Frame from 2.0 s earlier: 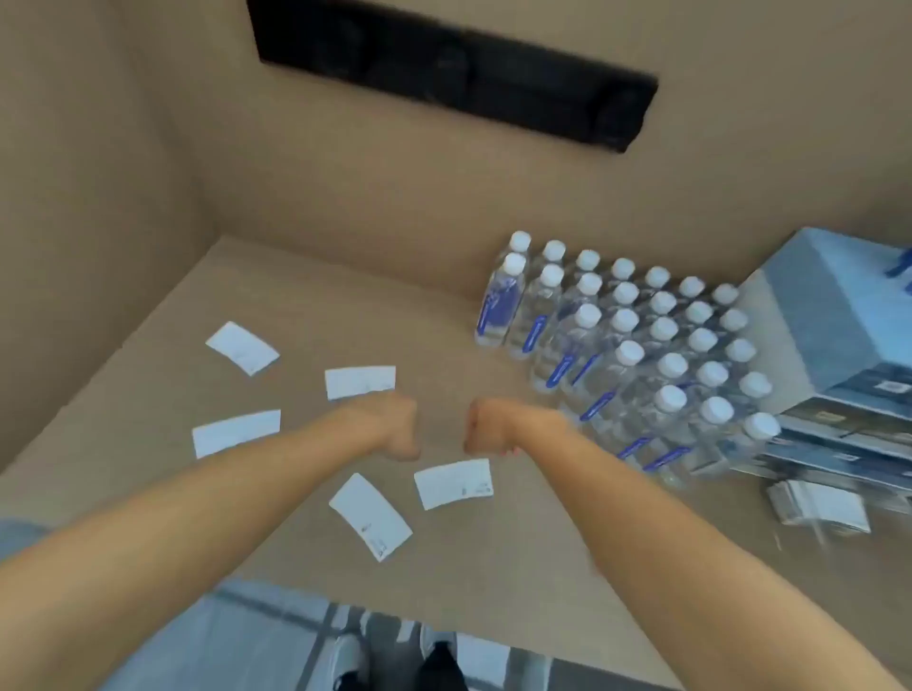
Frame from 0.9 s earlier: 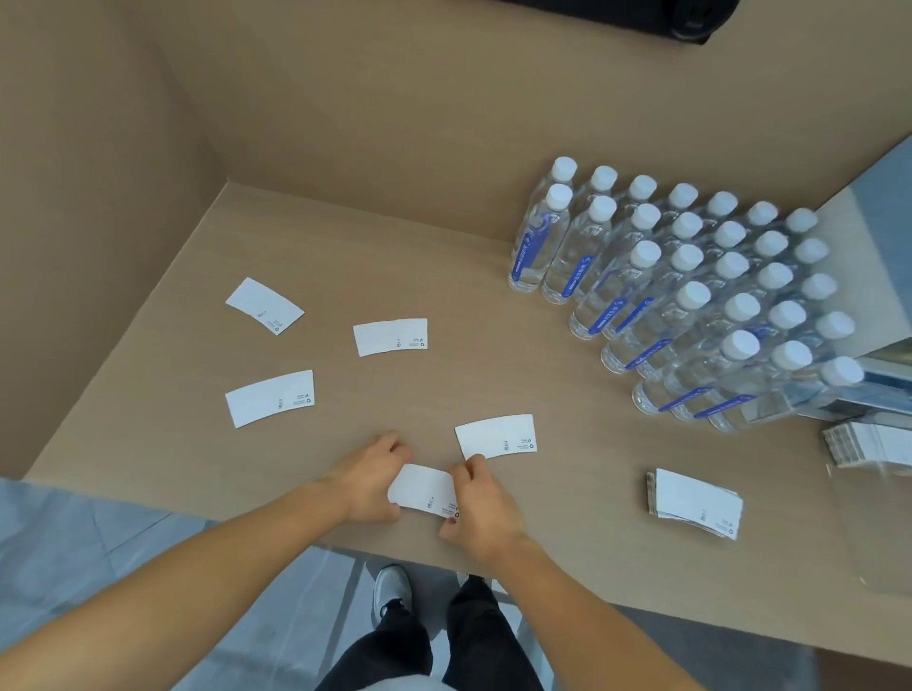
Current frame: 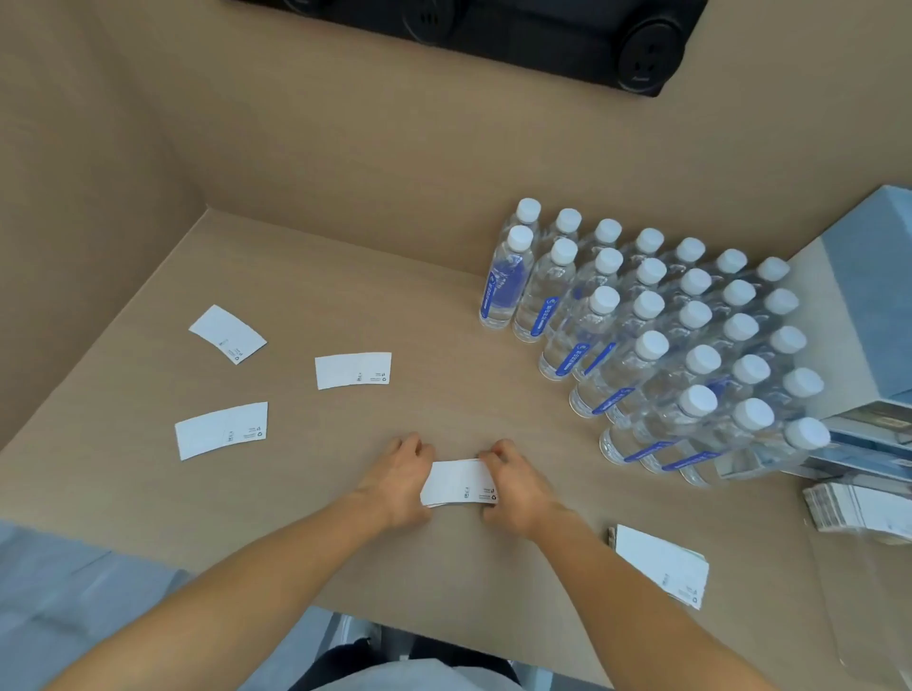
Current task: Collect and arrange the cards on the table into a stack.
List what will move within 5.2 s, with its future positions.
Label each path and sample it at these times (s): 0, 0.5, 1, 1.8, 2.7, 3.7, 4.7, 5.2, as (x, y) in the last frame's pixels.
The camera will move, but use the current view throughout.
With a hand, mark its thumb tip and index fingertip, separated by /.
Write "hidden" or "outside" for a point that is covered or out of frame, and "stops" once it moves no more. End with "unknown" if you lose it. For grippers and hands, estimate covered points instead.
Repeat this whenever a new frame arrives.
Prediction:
white curved card: (459, 482) (434, 483) (434, 483) (434, 483) (434, 483) (434, 483) hidden hidden
white curved card: (222, 429) (222, 429) (227, 426) (222, 428) (283, 441) (453, 474) (453, 491) (452, 491)
left hand: (429, 502)/(426, 463) (358, 492)/(347, 453) (199, 460)/(205, 421) (182, 448)/(186, 414) (242, 455)/(255, 418) (424, 488)/(431, 448) (401, 488)/(409, 485) (430, 494)/(432, 483)
right hand: (487, 505)/(482, 461) (423, 486)/(426, 441) (255, 472)/(271, 435) (245, 436)/(253, 406) (304, 457)/(314, 428) (477, 498)/(486, 462) (496, 494)/(506, 494) (493, 504)/(486, 493)

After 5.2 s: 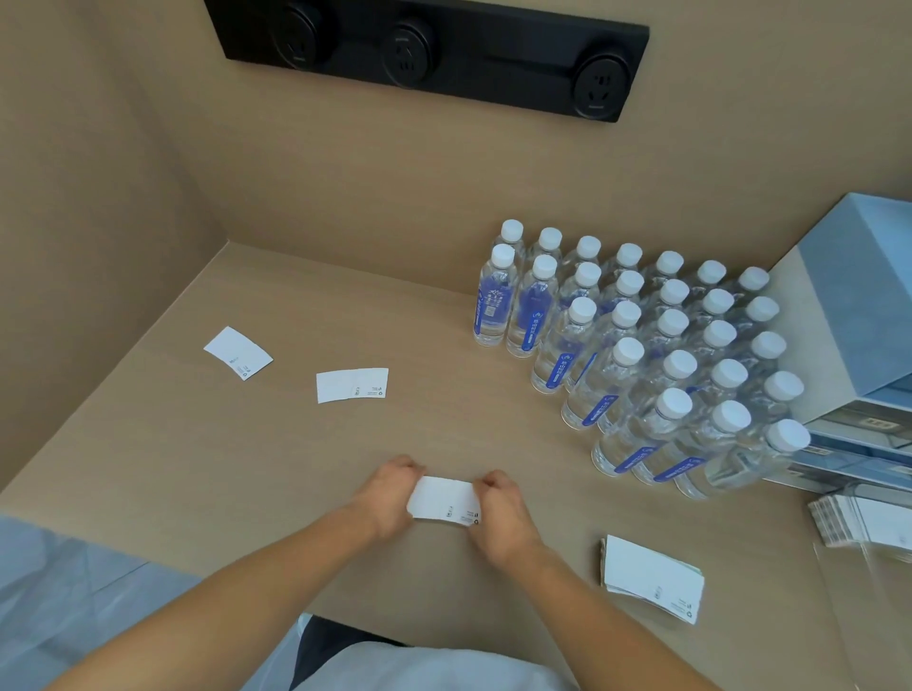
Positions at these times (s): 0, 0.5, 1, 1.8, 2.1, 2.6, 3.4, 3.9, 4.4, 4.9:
white curved card: (352, 383) (352, 383) (352, 383) (353, 385) (354, 397) (426, 447) (440, 500) (428, 494) stops
left hand: (419, 502)/(423, 492) (406, 512)/(415, 483) (360, 459)/(361, 426) (327, 398)/(329, 375) (328, 411)/(329, 384) (400, 465)/(401, 427) (407, 503)/(409, 467) (347, 460)/(352, 416) (192, 376)/(199, 348) (195, 357)/(225, 337)
right hand: (481, 512)/(475, 501) (474, 528)/(477, 492) (436, 459)/(446, 443) (375, 390)/(377, 375) (378, 416)/(382, 388) (447, 473)/(460, 434) (463, 519)/(481, 474) (393, 462)/(404, 426) (241, 380)/(259, 359) (240, 378)/(259, 364)

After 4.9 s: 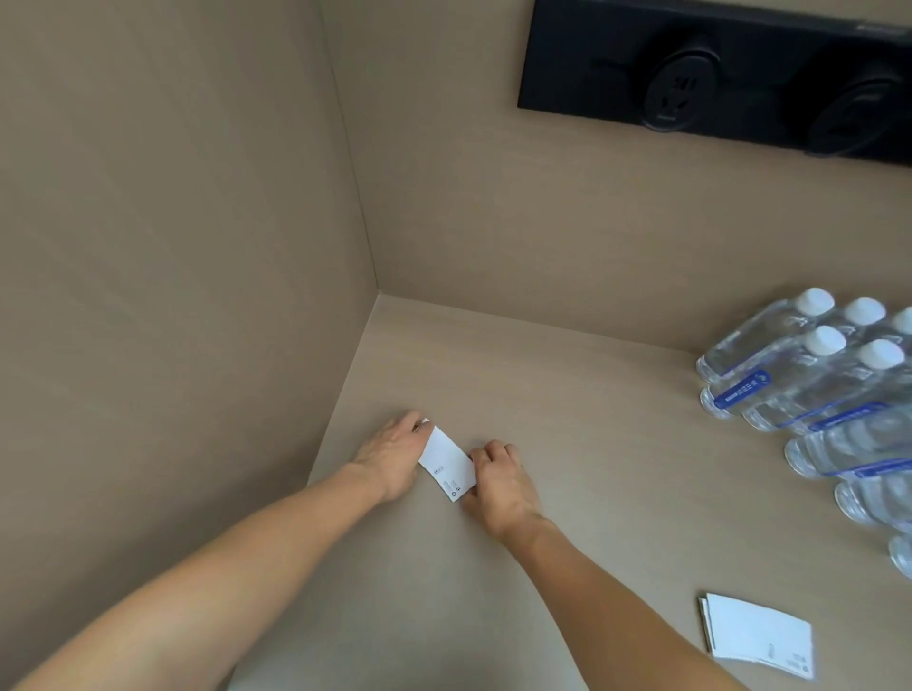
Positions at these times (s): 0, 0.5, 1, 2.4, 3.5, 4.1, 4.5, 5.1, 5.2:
white curved card: (447, 462) (466, 513) (586, 594) (743, 605) (764, 637) (771, 647) (747, 636) (763, 651) (780, 661)
left hand: (404, 461)/(425, 428) (438, 523)/(440, 485) (558, 613)/(543, 573) (721, 620)/(702, 575) (732, 651)/(709, 623) (735, 651)/(717, 636) (716, 647)/(710, 618) (721, 662)/(715, 627) (734, 674)/(728, 637)
right hand: (469, 486)/(476, 463) (492, 538)/(494, 506) (618, 624)/(620, 575) (777, 642)/(771, 597) (789, 669)/(793, 596) (805, 676)/(823, 664) (799, 681)/(774, 623) (822, 686)/(799, 651) outside/(816, 661)

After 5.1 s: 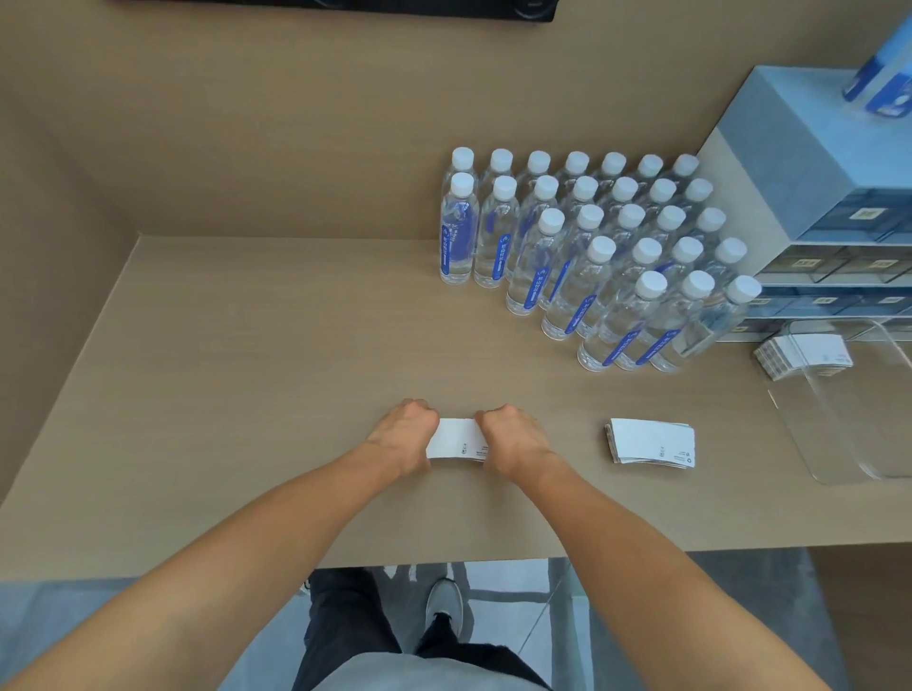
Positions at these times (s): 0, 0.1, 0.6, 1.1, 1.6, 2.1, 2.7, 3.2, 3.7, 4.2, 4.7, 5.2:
white curved card: (457, 437) (461, 438) (527, 462) (617, 490) (690, 429) (667, 435) (678, 437) (660, 438) (655, 439) (654, 443) (651, 438) (664, 437)
left hand: (420, 451)/(421, 430) (421, 454)/(422, 431) (486, 479)/(486, 437) (575, 508)/(574, 460) (667, 457)/(645, 421) (637, 451)/(627, 425) (654, 419)/(632, 418) (632, 415)/(639, 430) (636, 458)/(630, 434) (635, 447)/(632, 428) (648, 455)/(634, 426) (626, 399)/(641, 435)
right hand: (496, 448)/(486, 431) (499, 451)/(491, 432) (561, 501)/(559, 466) (654, 536)/(653, 502) (728, 458)/(714, 427) (704, 454)/(691, 430) (703, 432)/(707, 411) (689, 433)/(680, 441) (688, 460)/(665, 422) (686, 449)/(664, 430) (679, 459)/(663, 424) (689, 406)/(676, 436)

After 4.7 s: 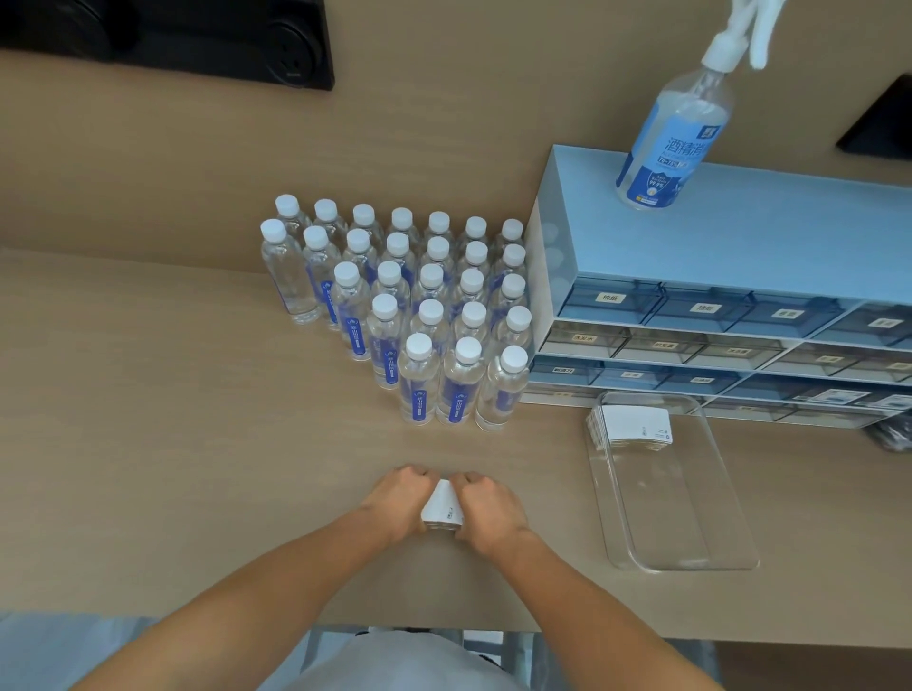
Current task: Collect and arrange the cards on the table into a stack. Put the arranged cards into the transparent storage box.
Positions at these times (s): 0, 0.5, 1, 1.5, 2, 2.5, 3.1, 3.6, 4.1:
white curved card: (442, 502) (442, 503) (444, 507) hidden hidden hidden (674, 470) (661, 483) (668, 486)
stack of white cards: (442, 506) (442, 506) (444, 508) (454, 507) (514, 487) (658, 457) (664, 472) (651, 485) (658, 488)
left hand: (432, 520)/(430, 487) (405, 459)/(422, 498) (414, 515)/(406, 519) (415, 521)/(432, 492) (475, 498)/(482, 459) (636, 470)/(637, 432) (643, 462)/(632, 458) (645, 489)/(655, 487) (653, 482)/(630, 455)
right hand: (462, 526)/(460, 487) (469, 472)/(464, 502) (473, 500)/(471, 498) (485, 531)/(488, 496) (541, 513)/(542, 476) (695, 488)/(694, 450) (701, 470)/(693, 470) (682, 480)/(667, 474) (678, 482)/(669, 454)

